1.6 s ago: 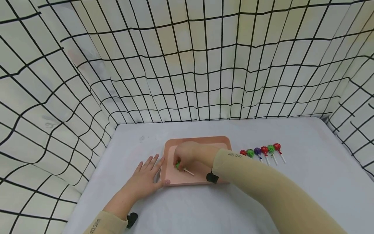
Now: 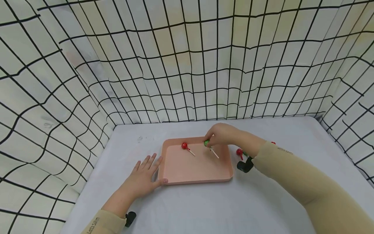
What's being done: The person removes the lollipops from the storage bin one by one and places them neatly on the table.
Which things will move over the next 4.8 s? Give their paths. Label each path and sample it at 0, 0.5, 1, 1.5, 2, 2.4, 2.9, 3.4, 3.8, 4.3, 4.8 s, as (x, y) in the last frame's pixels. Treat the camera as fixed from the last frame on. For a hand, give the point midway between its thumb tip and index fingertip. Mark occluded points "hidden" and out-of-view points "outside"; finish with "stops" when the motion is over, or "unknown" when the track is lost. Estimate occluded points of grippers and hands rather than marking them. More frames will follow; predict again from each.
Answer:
green lollipop: (207, 144) (227, 138) (255, 139) (280, 140) (280, 143) stops
right hand: (198, 144) (217, 138) (245, 138) (268, 139) (269, 143) (268, 143) (269, 141) (270, 139) (263, 137) (248, 135) (229, 135)

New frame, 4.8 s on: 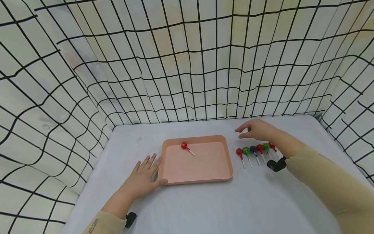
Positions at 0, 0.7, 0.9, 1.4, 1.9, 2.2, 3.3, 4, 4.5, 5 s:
right hand: (229, 135) (201, 136) (193, 138) (182, 143) (178, 146) (179, 147) (177, 152) (177, 152) (177, 153) (182, 155)

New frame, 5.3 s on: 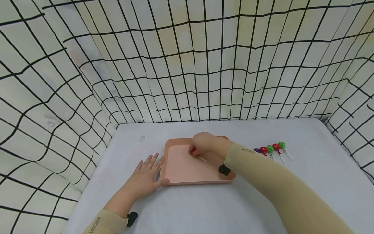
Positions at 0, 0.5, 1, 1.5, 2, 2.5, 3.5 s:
red lollipop: (193, 151) (194, 148) (203, 139) (220, 136) (241, 136) (263, 139) (294, 143)
right hand: (186, 155) (184, 148) (192, 139) (210, 135) (231, 136) (252, 138) (281, 143)

